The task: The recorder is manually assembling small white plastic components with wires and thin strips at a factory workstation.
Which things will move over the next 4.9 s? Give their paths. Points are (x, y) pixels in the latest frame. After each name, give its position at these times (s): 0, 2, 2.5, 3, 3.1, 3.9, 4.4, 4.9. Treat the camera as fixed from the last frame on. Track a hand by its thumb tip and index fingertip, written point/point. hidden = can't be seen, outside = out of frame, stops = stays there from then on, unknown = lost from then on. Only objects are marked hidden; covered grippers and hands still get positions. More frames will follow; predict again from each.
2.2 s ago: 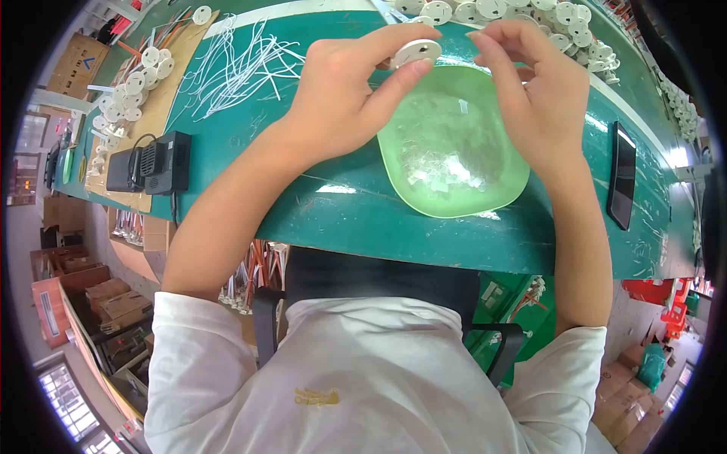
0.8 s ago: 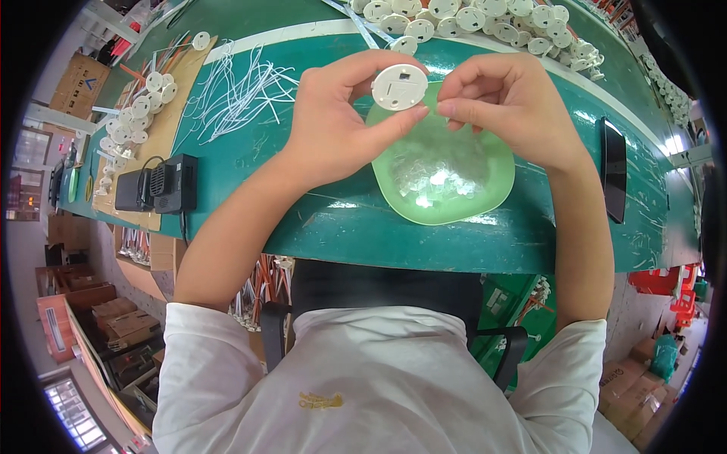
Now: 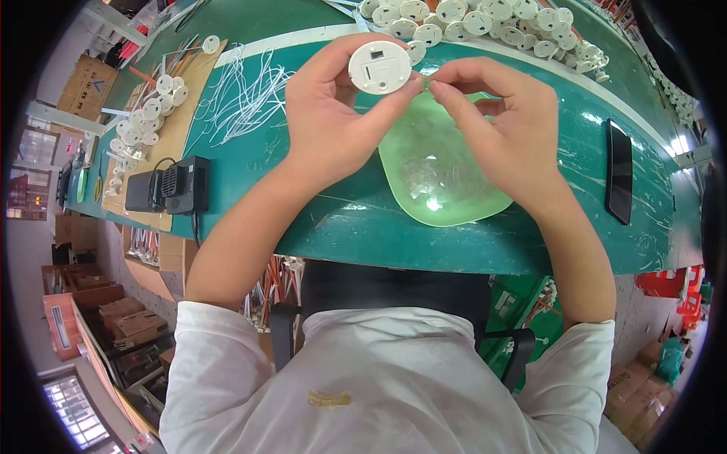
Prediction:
LED strip with round white base: (379, 68) (420, 86) (278, 10) hidden hidden hidden hidden hidden
left hand: (418, 89)/(402, 44) (427, 120)/(433, 43) (281, 14)/outside (142, 84)/(144, 81) (151, 83)/(149, 82) (359, 42)/(342, 39) (360, 83)/(368, 42) (424, 71)/(427, 47)
right hand: (442, 87)/(441, 76) (451, 105)/(448, 91) (451, 101)/(449, 77) (446, 101)/(446, 104) (438, 107)/(441, 110) (435, 116)/(442, 118) (458, 85)/(467, 90) (456, 72)/(463, 51)

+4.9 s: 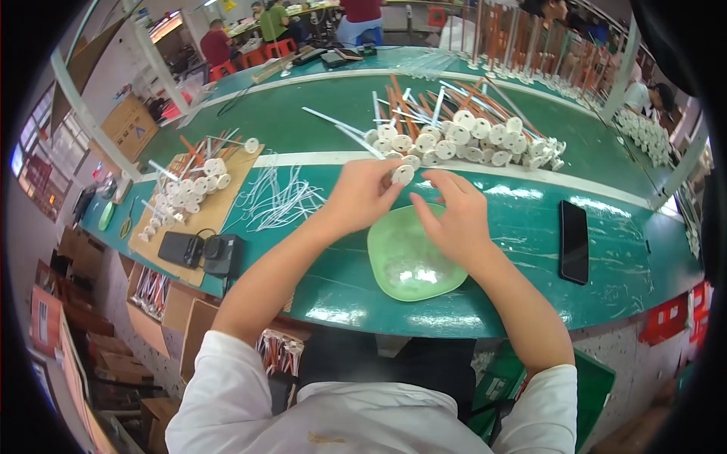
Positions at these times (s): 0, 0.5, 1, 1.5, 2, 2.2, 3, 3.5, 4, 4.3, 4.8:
LED strip with round white base: (402, 175) (398, 201) (397, 200) (381, 191) (387, 199) (387, 198) (385, 195) (369, 197) (366, 192) (366, 199) (391, 191)
left hand: (405, 191)/(408, 173) (399, 214)/(411, 179) (402, 216)/(408, 178) (391, 198)/(396, 180) (399, 206)/(404, 187) (399, 206)/(404, 186) (397, 203)/(400, 183) (399, 212)/(394, 188) (393, 206)/(387, 183) (393, 209)/(388, 186) (396, 210)/(404, 172)
right hand: (424, 192)/(428, 177) (417, 208)/(414, 193) (413, 206)/(410, 196) (415, 277)/(400, 249) (415, 252)/(406, 249) (417, 240)/(404, 232) (414, 222)/(412, 216) (410, 209)/(408, 207) (411, 209)/(409, 204) (414, 211)/(411, 207) (422, 206)/(419, 203)

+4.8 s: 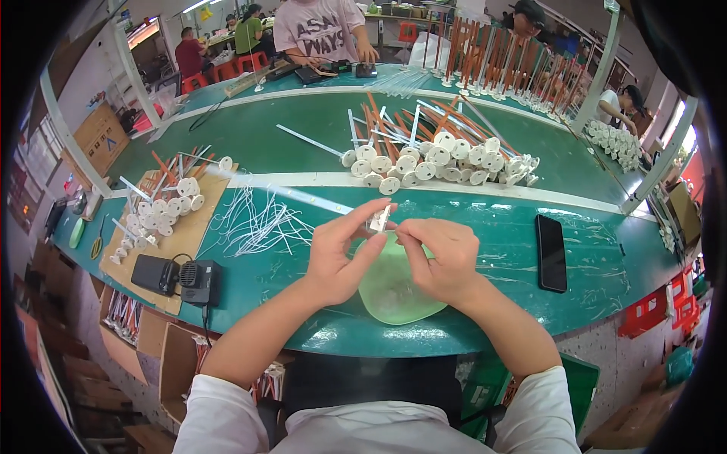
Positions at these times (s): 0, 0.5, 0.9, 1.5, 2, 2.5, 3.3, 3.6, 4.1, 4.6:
LED strip with round white base: (379, 219) (382, 223) (382, 228) (385, 239) (380, 232) (386, 238) (368, 233) hidden hidden hidden
left hand: (381, 236)/(388, 198) (385, 243)/(388, 202) (387, 250)/(392, 205) (384, 260)/(389, 217) (383, 254)/(388, 207) (387, 259)/(393, 216) (362, 248)/(376, 211) (200, 164)/(203, 151) (173, 195)/(171, 185) (329, 162)/(325, 150)
right hand: (407, 232)/(404, 229) (405, 235)/(403, 233) (403, 240)/(403, 238) (405, 247)/(401, 239) (399, 246)/(399, 241) (404, 247)/(401, 241) (395, 254)/(388, 245) (393, 250)/(386, 241) (406, 265)/(401, 262) (404, 268)/(410, 266)

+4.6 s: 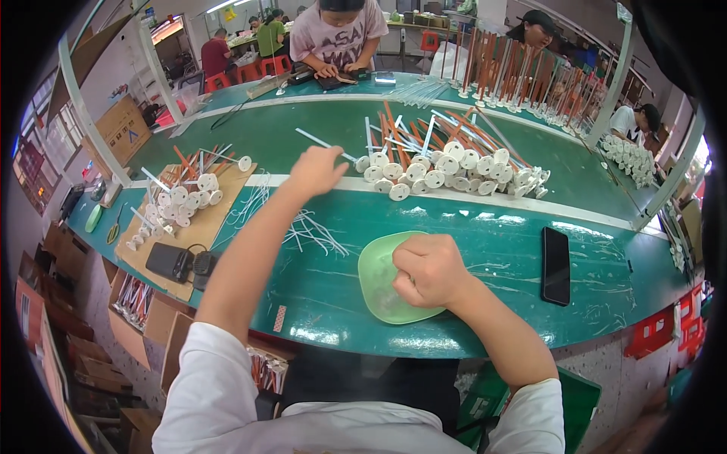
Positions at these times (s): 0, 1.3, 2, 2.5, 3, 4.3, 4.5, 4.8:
LED strip with round white base: (362, 163) (396, 229) (390, 229) (377, 223) (382, 229) (370, 230) (365, 225) (363, 223)
left hand: (347, 167)/(344, 155) (396, 237)/(398, 210) (401, 240)/(406, 200) (391, 228)/(392, 215) (395, 234)/(396, 223) (399, 242)/(394, 226) (393, 235)/(390, 220) (390, 234)/(386, 218)
right hand: (409, 271)/(415, 268) (416, 238)/(417, 224) (415, 233)/(410, 225) (394, 283)/(394, 260) (400, 293)/(398, 287) (404, 237)/(399, 232) (406, 235)/(403, 228) (407, 233)/(404, 224)

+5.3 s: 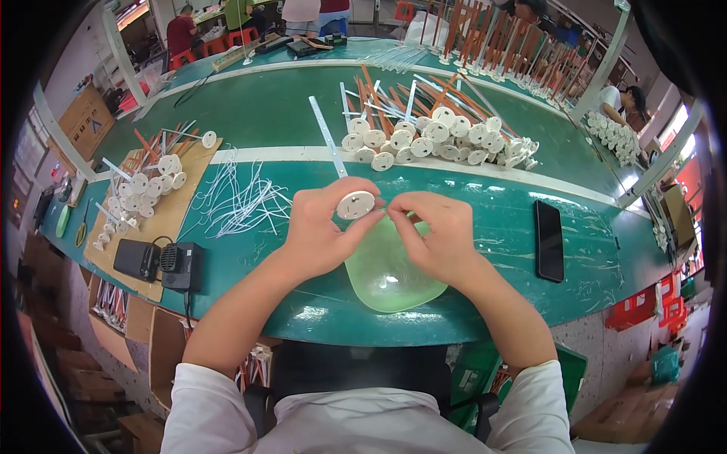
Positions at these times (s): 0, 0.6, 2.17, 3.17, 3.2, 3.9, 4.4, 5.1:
LED strip with round white base: (356, 204) (373, 199) hidden hidden hidden hidden hidden hidden
LED strip with round white base: hidden hidden hidden (345, 138) (334, 152) (368, 233) (364, 233) (363, 221)
left hand: (380, 216)/(380, 190) (376, 219)/(387, 168) (134, 173)/(138, 166) (359, 140)/(355, 130) (361, 151)/(359, 139) (383, 251)/(395, 197) (381, 244)/(391, 203) (376, 225)/(380, 209)
right hand: (398, 213)/(395, 207) (405, 213)/(403, 208) (392, 213)/(399, 213) (391, 208)/(398, 201) (395, 203)/(402, 193) (384, 232)/(380, 218) (383, 232)/(380, 218) (396, 284)/(383, 276)

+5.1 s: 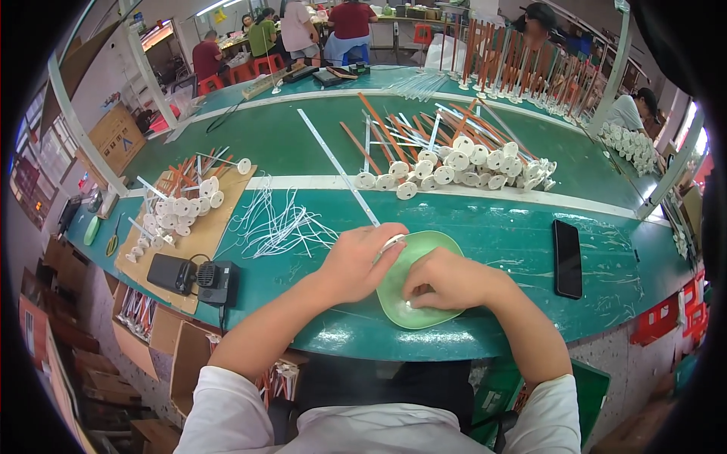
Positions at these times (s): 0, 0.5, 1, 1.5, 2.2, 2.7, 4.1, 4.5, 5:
LED strip with round white base: (391, 244) (389, 244) (380, 239) (368, 233) (359, 232) (365, 230) (387, 222) (395, 233) (395, 244)
left hand: (403, 248)/(406, 233) (405, 250)/(407, 234) (402, 252)/(399, 235) (395, 242)/(388, 227) (391, 244)/(383, 227) (392, 247)/(387, 229) (386, 235)/(393, 185) (399, 248)/(410, 205) (400, 260)/(410, 219)
right hand: (422, 303)/(410, 295) (415, 275)/(410, 268) (414, 257)/(416, 247) (415, 247)/(411, 239) (410, 246)/(410, 238) (416, 255)/(415, 241) (426, 233)/(424, 230) (421, 243)/(419, 240) (415, 252)/(413, 249)

